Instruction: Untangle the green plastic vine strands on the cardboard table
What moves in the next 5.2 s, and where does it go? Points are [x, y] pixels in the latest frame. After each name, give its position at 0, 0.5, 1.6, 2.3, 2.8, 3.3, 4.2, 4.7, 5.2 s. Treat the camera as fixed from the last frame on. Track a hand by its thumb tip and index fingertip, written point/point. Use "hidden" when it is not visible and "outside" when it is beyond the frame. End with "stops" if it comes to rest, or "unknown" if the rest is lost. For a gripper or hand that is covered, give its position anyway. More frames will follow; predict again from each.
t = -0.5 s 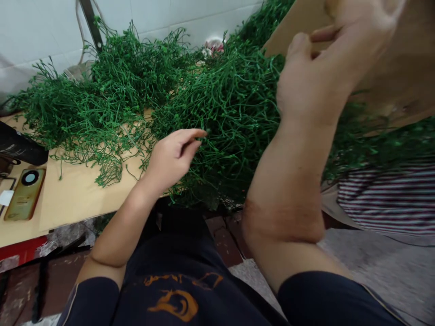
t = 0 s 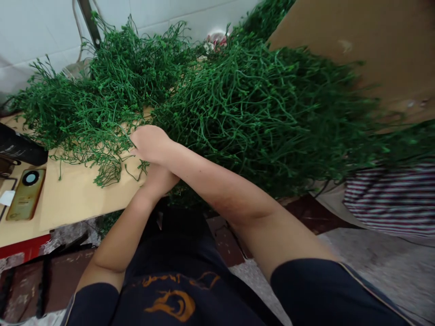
small tangle of green vine strands: [122, 140] [121, 112] [127, 123] [132, 122] [135, 149] [143, 223] hidden hidden hidden
green plastic vine sprig: hidden hidden hidden hidden hidden hidden [146, 146] [143, 144] [145, 131]
left hand: [180, 164]/[183, 162] [127, 147]/[110, 136] [129, 129]/[127, 123] [88, 135]/[91, 130] [124, 142]/[129, 149] [40, 124]/[55, 129] [148, 158]/[151, 152] [139, 145]/[144, 162] [137, 149]/[133, 163]
right hand: [132, 150]/[136, 148] [136, 105]/[143, 122] [132, 129]/[138, 125] [145, 120]/[163, 128] [139, 148]/[152, 153] [134, 191]/[156, 190] [146, 140]/[160, 147] [146, 134]/[162, 141] [136, 120]/[147, 131]

